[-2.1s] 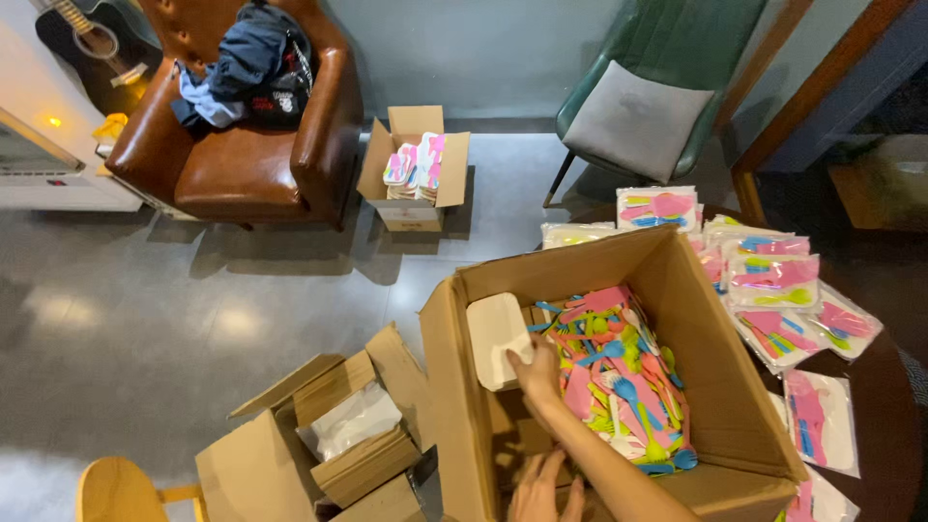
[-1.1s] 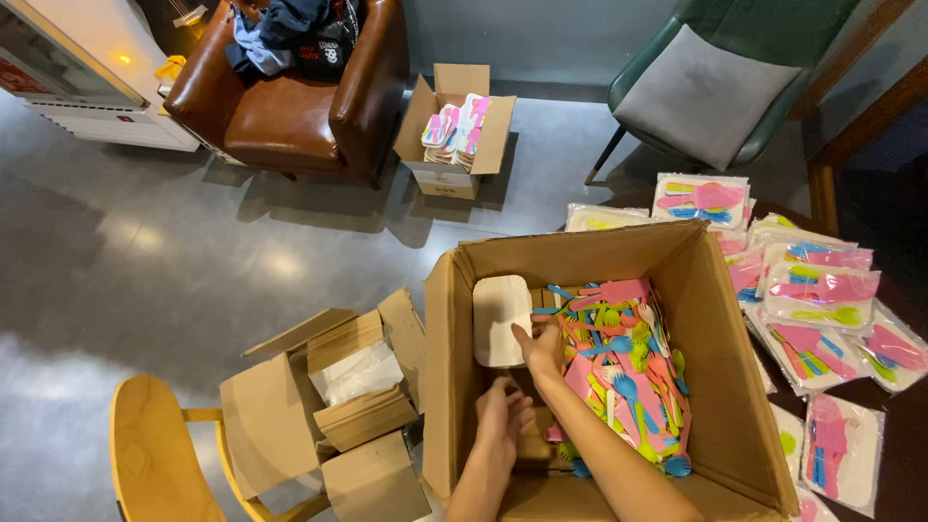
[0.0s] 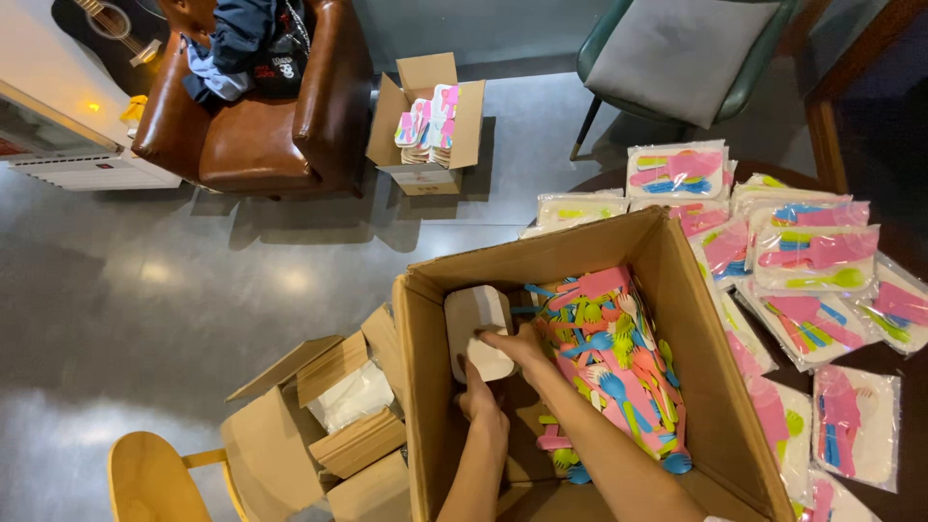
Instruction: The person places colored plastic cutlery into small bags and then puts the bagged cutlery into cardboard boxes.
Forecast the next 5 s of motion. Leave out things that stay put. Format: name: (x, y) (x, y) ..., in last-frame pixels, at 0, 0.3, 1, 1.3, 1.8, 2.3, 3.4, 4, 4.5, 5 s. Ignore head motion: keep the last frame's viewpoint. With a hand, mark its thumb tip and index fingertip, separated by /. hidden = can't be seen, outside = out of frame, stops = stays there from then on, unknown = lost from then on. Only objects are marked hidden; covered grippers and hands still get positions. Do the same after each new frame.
small stack of white paper plates: (478, 332) (479, 331) (482, 332) (481, 330) (479, 329) (479, 325) (495, 374) (491, 379) (489, 382) (482, 384)
left hand: (467, 354)/(470, 391) (473, 347)/(469, 386) (463, 363)/(458, 385) (461, 361)/(462, 370) (457, 367)/(463, 373) (456, 366)/(462, 372) (455, 350)/(490, 336) (463, 344)/(489, 332) (459, 347)/(482, 341) (459, 350)/(480, 345)
right hand: (477, 337)/(507, 330) (505, 319)/(516, 337) (503, 356)/(500, 340) (522, 366)/(513, 339) (525, 364)/(507, 335) (495, 325)/(503, 327) (533, 392)/(529, 380) (522, 428)/(515, 402) (526, 415)/(521, 388) (530, 443)/(511, 434)

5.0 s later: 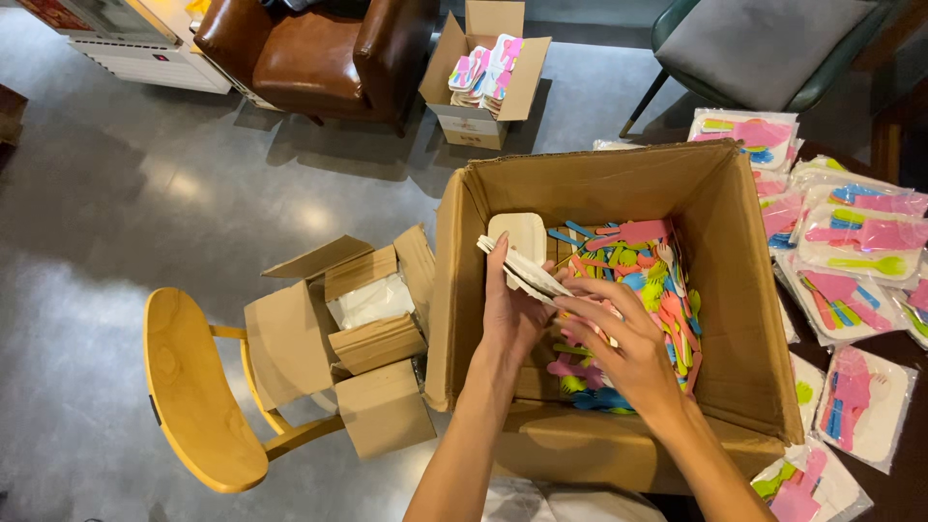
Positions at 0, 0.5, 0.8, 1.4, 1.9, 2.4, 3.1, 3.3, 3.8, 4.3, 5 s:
small stack of white paper plates: (523, 271) (415, 267) (417, 302) (434, 317) stops
tall stack of white paper plates: (518, 238) (518, 238) (523, 255) (512, 256) stops
left hand: (506, 240)/(516, 256) (352, 242)/(412, 215) (355, 270)/(416, 255) (376, 285)/(436, 265) stops
right hand: (569, 314)/(555, 299) (552, 274)/(563, 259) (535, 295)/(519, 270) (531, 292)/(520, 272) (529, 292)/(516, 285) (533, 294)/(516, 287) (542, 278)/(518, 269) (533, 276)/(494, 271) (536, 294)/(522, 286) (534, 292)/(518, 287) (537, 286)/(520, 283)

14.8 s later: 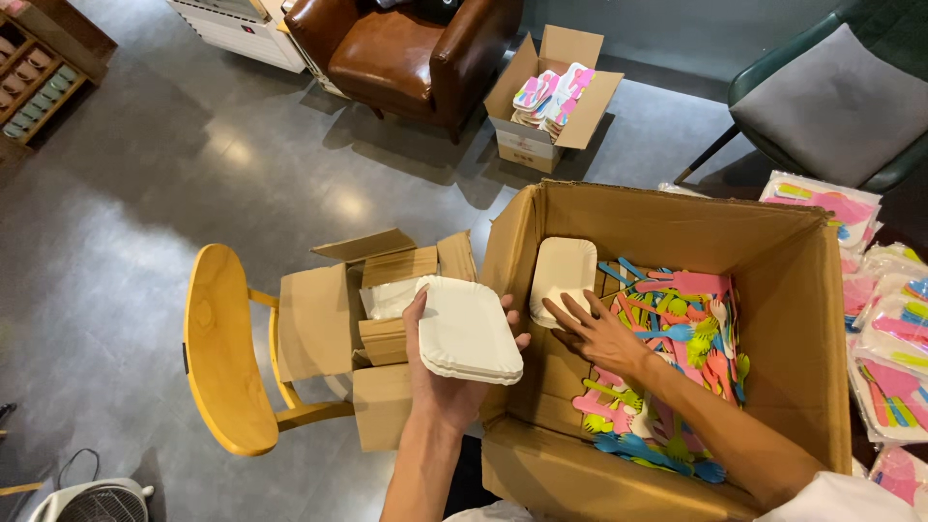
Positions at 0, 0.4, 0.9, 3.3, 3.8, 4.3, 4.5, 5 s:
small stack of white paper plates: (468, 329) (471, 331) (523, 324) (555, 281) stops
tall stack of white paper plates: (564, 280) (563, 280) (546, 324) stops
clear bag of plates and colored cutlery: hidden hidden hidden outside outside outside (780, 423) (617, 338)
left hand: (427, 288)/(477, 284) (429, 288)/(480, 286) (503, 292)/(549, 289) unknown

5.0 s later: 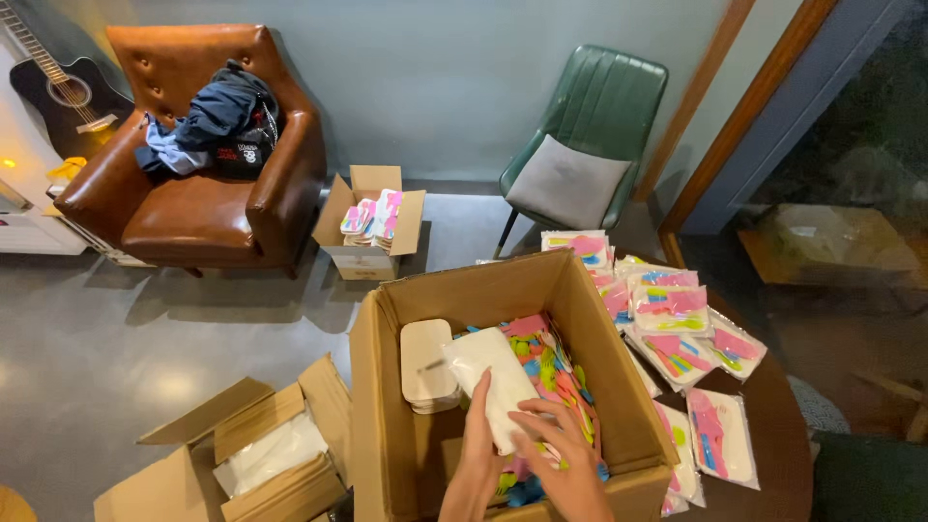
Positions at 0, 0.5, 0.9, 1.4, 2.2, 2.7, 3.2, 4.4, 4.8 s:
clear bag of plates and colored cutlery: (496, 386) (534, 400) (540, 400) (540, 393) (552, 390) (544, 390) (551, 394) (552, 398) (548, 420)
left hand: (487, 373)/(510, 372) (539, 385)/(548, 393) (546, 397)/(542, 388) (543, 396)/(526, 383) (548, 397)/(544, 393) (538, 394)/(520, 381) (543, 397)/(523, 383) (547, 395)/(529, 383) (547, 396)/(538, 412)
right hand: (513, 441)/(506, 413) (559, 372)/(561, 355) (570, 376)/(573, 366) (572, 385)/(575, 377) (580, 383)/(581, 371) (573, 386)/(571, 383) (592, 386)/(589, 384) (612, 377)/(612, 366) (621, 393)/(621, 373)

